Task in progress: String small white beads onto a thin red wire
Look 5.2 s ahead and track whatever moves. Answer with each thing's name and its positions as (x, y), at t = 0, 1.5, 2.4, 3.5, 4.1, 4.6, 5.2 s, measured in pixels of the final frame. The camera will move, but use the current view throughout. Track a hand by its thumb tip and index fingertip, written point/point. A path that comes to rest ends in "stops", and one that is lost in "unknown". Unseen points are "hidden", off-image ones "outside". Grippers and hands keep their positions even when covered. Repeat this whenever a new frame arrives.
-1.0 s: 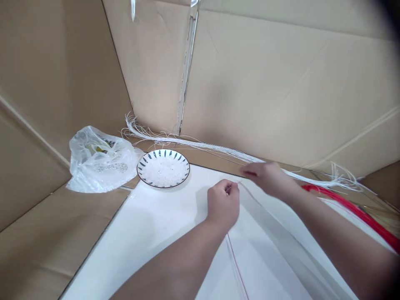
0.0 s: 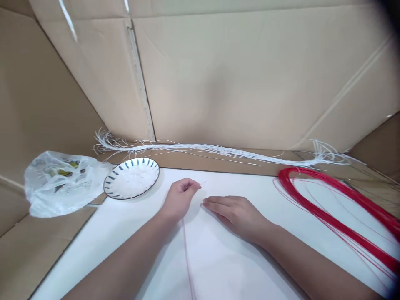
thin red wire: (185, 238) (192, 229) (192, 228) (191, 231) stops
left hand: (201, 183)/(200, 190) (210, 187)/(208, 196) stops
right hand: (217, 210)/(203, 207) (228, 210)/(218, 193) (231, 202)/(225, 202) (223, 206)/(215, 198) (229, 201)/(222, 198) (221, 210)/(217, 202) (224, 207)/(218, 205)

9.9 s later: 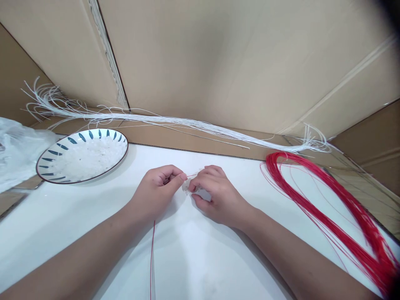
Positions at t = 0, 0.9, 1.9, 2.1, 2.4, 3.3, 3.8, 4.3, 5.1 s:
thin red wire: (154, 232) (152, 220) (151, 225) (149, 219) (146, 212) (150, 243) (151, 242) (150, 244) (155, 240)
left hand: (189, 175)/(186, 185) (173, 164)/(175, 171) (139, 140)/(147, 143) (136, 140)/(143, 143) (135, 142)/(139, 141) (192, 183)/(189, 192) (195, 187)/(188, 196) (193, 185)/(190, 194) (185, 178)/(186, 192)
right hand: (199, 194)/(193, 195) (205, 188)/(199, 179) (170, 150)/(163, 151) (162, 137)/(157, 142) (163, 126)/(157, 136) (226, 193)/(223, 197) outside outside (200, 178)/(199, 184)

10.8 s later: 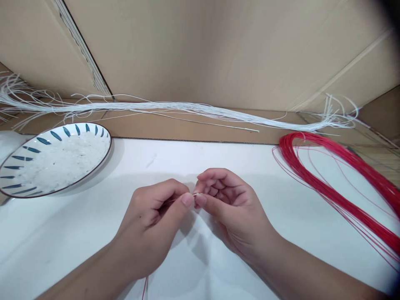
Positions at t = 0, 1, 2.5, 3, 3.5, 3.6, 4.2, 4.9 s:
thin red wire: (146, 282) (154, 287) (153, 272) (152, 273) (153, 280) stops
left hand: (187, 193)/(187, 215) (202, 194)/(197, 201) (194, 187)/(188, 204) (195, 190)/(189, 207) (198, 191)/(191, 208) (197, 192)/(190, 209) (192, 193)/(191, 212) (193, 196)/(192, 213)
right hand: (194, 195)/(201, 179) (202, 191)/(200, 200) (214, 176)/(209, 175) (223, 186)/(215, 182) (214, 177)/(215, 180) (206, 184)/(211, 183) (207, 192)/(203, 187) (203, 196)/(203, 191)

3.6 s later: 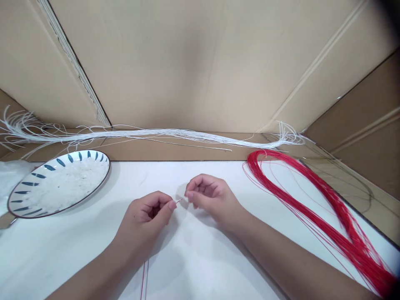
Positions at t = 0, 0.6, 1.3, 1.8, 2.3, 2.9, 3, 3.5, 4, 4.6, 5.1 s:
left hand: (177, 202)/(173, 216) (174, 203)/(173, 217) (175, 205)/(174, 218) (175, 204)/(177, 216) (177, 205)/(179, 215) (177, 205)/(179, 217) (177, 206)/(179, 217) (178, 208)/(179, 220) (176, 204)/(172, 226) (179, 203)/(177, 206) (168, 213)/(177, 203)
right hand: (185, 195)/(189, 194) (182, 199)/(182, 196) (180, 203)/(181, 200) (180, 204)/(181, 201) (181, 203)/(182, 200) (181, 205)/(183, 201) (181, 205)/(183, 200) (179, 208)/(181, 203) (175, 211)/(180, 200) (179, 199)/(179, 208) (181, 195)/(181, 205)

